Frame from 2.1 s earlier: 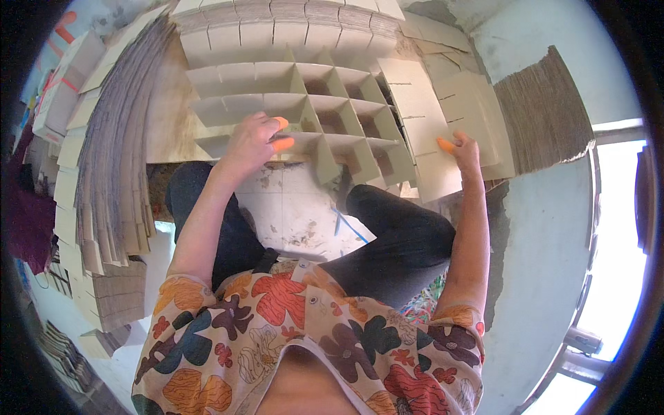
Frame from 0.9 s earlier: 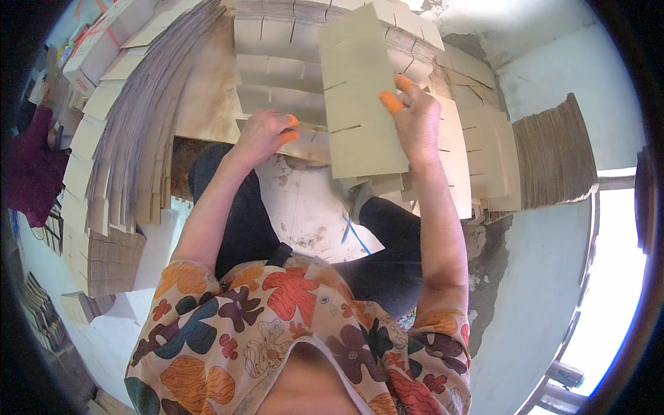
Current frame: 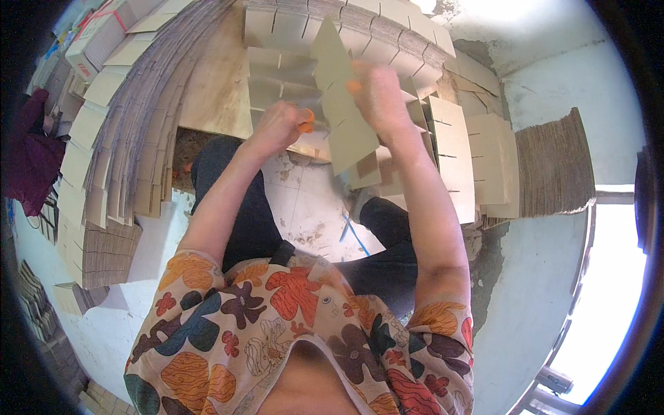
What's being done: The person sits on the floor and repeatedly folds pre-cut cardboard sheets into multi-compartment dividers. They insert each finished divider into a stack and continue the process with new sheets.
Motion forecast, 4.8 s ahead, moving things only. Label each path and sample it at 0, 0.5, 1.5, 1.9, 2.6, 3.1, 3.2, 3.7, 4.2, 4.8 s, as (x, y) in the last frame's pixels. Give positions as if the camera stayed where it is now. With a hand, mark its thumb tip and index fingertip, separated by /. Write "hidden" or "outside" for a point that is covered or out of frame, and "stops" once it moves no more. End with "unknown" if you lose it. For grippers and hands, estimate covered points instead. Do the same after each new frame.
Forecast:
cardboard divider grid: (324, 108) (338, 114) (366, 127) (362, 125) (348, 122) (346, 128) (344, 127) (347, 125) (358, 115) (355, 117)
short slotted cardboard sheet: (342, 99) (342, 111) (339, 119) (339, 119) (339, 119) hidden hidden hidden hidden hidden
short slotted cardboard sheet: (452, 158) (452, 158) (452, 158) (481, 170) (473, 132) (329, 94) (327, 94) (312, 88) (302, 95) (300, 112)
left hand: (307, 129)/(305, 122) (320, 140)/(318, 135) (321, 144)/(321, 129) (314, 142)/(313, 129) (285, 139)/(285, 121) (286, 132)/(285, 128) (287, 132)/(286, 127) (289, 129)/(287, 126) stops
right hand: (354, 86)/(356, 79) (353, 117)/(359, 114) (460, 167)/(483, 161) (474, 173)/(476, 178) (468, 120)/(483, 99) (347, 83)/(353, 65) (344, 82)/(351, 68) (331, 72)/(335, 65) (319, 91)/(320, 88) (308, 110)/(310, 105)

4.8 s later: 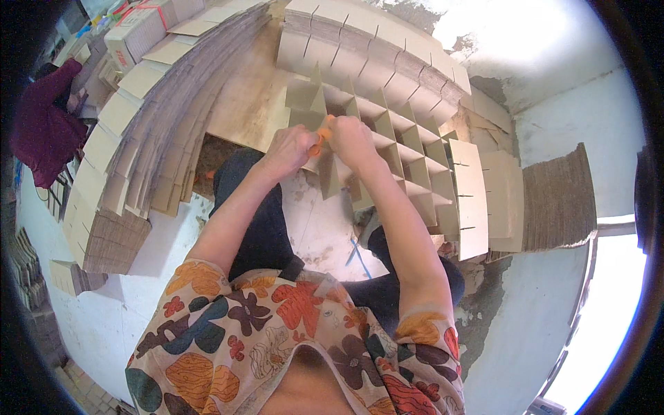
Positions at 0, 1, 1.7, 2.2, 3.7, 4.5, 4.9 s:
cardboard divider grid: (373, 145) (399, 156) (420, 178) (419, 184) (149, 86) (249, 23) (249, 23)
short slotted cardboard sheet: (470, 197) (470, 197) (470, 197) (470, 197) (457, 204) (498, 195) (501, 187)
left hand: (314, 150)/(313, 144) (338, 132)/(355, 114) (336, 118)/(347, 119) (324, 146)/(334, 138) (148, 90)/(141, 85) (331, 48)/(317, 13) outside
right hand: (331, 134)/(333, 130) (434, 185)/(464, 149) (475, 219)/(486, 209) (481, 212)/(482, 213) (465, 239)/(470, 242) (510, 228)/(519, 231) (489, 111)/(483, 109)

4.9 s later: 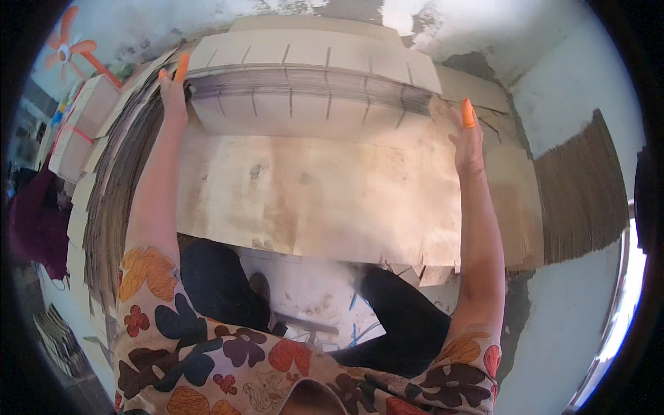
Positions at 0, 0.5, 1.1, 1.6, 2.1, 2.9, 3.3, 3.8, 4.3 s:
stack of long slotted cardboard strips: (309, 64) (299, 60) (297, 62) (312, 36) (320, 207) (321, 147) (320, 133) (334, 139) (334, 139)
left hand: (177, 64)/(166, 67) (170, 66)/(174, 66) (170, 62)/(169, 57) (139, 52)/(143, 41) (185, 227)/(193, 215) (313, 215)/(316, 209) (304, 162)/(301, 161) (303, 178)/(295, 172) (353, 162)/(347, 153)
right hand: (469, 107)/(463, 102) (432, 78)/(429, 82) (436, 77)/(432, 75) (495, 67)/(489, 61) (481, 187)/(477, 174) (431, 211)/(430, 214) (376, 159)/(379, 161) (438, 197)/(443, 183) (514, 238)/(527, 225)

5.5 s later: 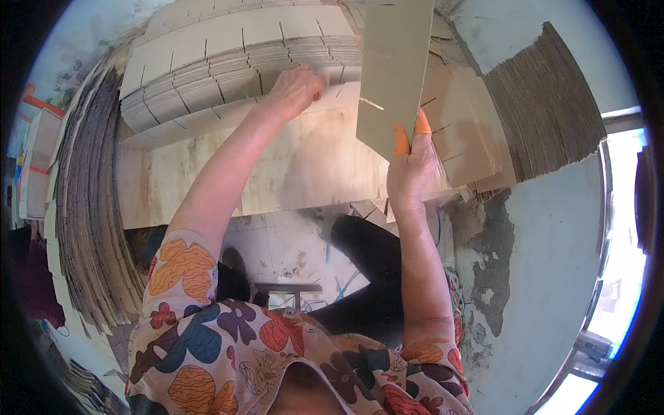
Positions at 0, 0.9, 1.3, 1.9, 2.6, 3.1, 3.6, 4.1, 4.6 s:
short slotted cardboard sheet: (394, 73) (374, 78) (368, 74) (378, 76) (385, 79) (379, 81) (378, 88) (371, 110) (365, 105)
long slotted cardboard strip: (244, 116) (273, 148) (291, 166) (296, 172) (299, 174) (300, 176) (299, 178) (296, 199) (293, 194)
long slotted cardboard strip: hidden hidden hidden (237, 107) (240, 104) (240, 109) (261, 118) (289, 165) (285, 155)
left hand: (310, 94)/(311, 95) (348, 140)/(348, 139) (323, 85)/(315, 60) (319, 78)/(318, 72) (307, 79)/(310, 75) (322, 79)/(324, 78) (344, 92)/(346, 92) (320, 83)/(316, 55) (312, 71)/(316, 66)
right hand: (401, 127)/(421, 105) (377, 140)/(391, 118) (375, 156)/(392, 123) (383, 157)/(406, 116) (389, 157)/(410, 116) (391, 163)/(407, 116) (389, 164)/(398, 121) (384, 191)/(396, 150) (382, 188)/(391, 146)

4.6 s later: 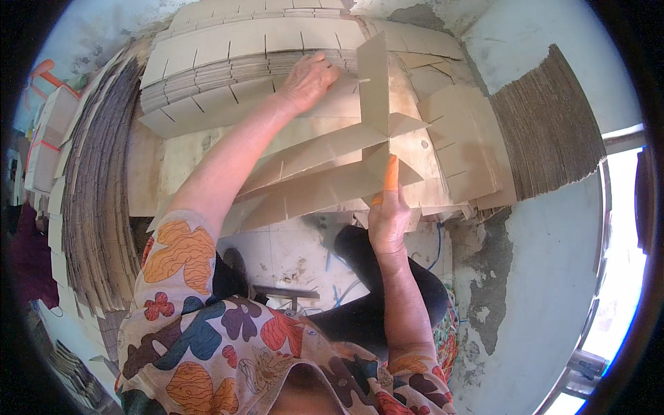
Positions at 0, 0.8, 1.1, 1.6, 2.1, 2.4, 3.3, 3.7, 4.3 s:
short slotted cardboard sheet: (376, 116) (379, 127) (378, 127) (369, 145) (374, 147) (374, 147) (377, 160) stops
long slotted cardboard strip: (301, 197) (299, 205) (300, 205) (287, 204) (280, 201) (284, 197) (302, 196) (298, 193) (288, 201)
long slotted cardboard strip: (296, 159) (294, 168) (295, 171) (286, 174) (281, 168) (282, 177) (313, 169) (307, 174) (248, 192)
long slotted cardboard strip: (254, 104) (263, 114) (258, 115) (263, 128) (263, 123) stops
bunch of short slotted cardboard sheets: hidden hidden hidden hidden (466, 153) (466, 153) (466, 153) (468, 151) (395, 153)
short slotted cardboard sheet: hidden hidden hidden hidden hidden hidden hidden (468, 145) (438, 160)
left hand: (327, 82)/(331, 77) (340, 94)/(338, 89) (337, 97)/(334, 89) (334, 118)/(331, 111) (256, 186)/(247, 157) (246, 185)/(241, 163) (238, 172)/(236, 153) (252, 188)/(247, 170) (277, 197)/(274, 185)
right hand: (386, 197)/(397, 157) (394, 209)/(401, 164) (390, 210)/(400, 165) (393, 205)/(390, 172) (396, 202)/(399, 170) (405, 200)/(405, 167) (467, 176)/(487, 165) (472, 169)/(486, 166) (468, 186)/(471, 182)

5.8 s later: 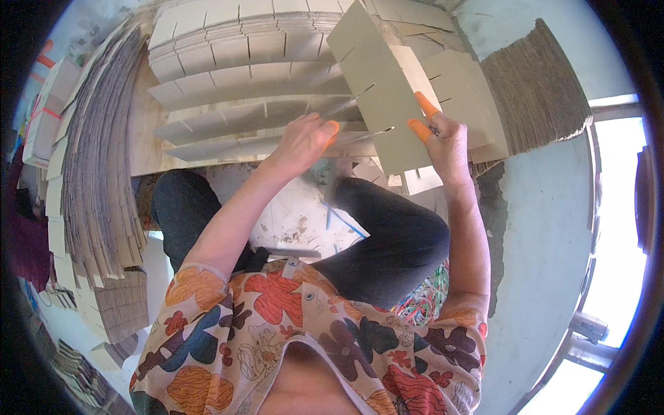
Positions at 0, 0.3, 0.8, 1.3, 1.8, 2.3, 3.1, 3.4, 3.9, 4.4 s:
short slotted cardboard sheet: (379, 91) (373, 85) (367, 85) (349, 93) (342, 107) stops
short slotted cardboard sheet: (417, 88) (417, 88) (417, 88) (417, 88) (417, 88) (435, 103) (333, 92) (322, 96) (313, 102) (307, 118)
left hand: (332, 139)/(330, 133) (332, 138)/(330, 131) (331, 137)/(330, 131) (331, 135)/(330, 129) (329, 140)/(327, 131) (304, 143)/(294, 123) (288, 148)/(284, 142) (286, 145)/(282, 143) (289, 141)/(286, 139) (289, 140)/(287, 138)
right hand: (413, 125)/(420, 99) (410, 121)/(417, 94) (403, 124)/(409, 101) (388, 122)/(391, 111) (400, 117)/(403, 108) (459, 112)/(465, 111) (366, 98)/(369, 63) (355, 98)/(355, 65) (336, 99)/(332, 88) (324, 119)/(323, 110)

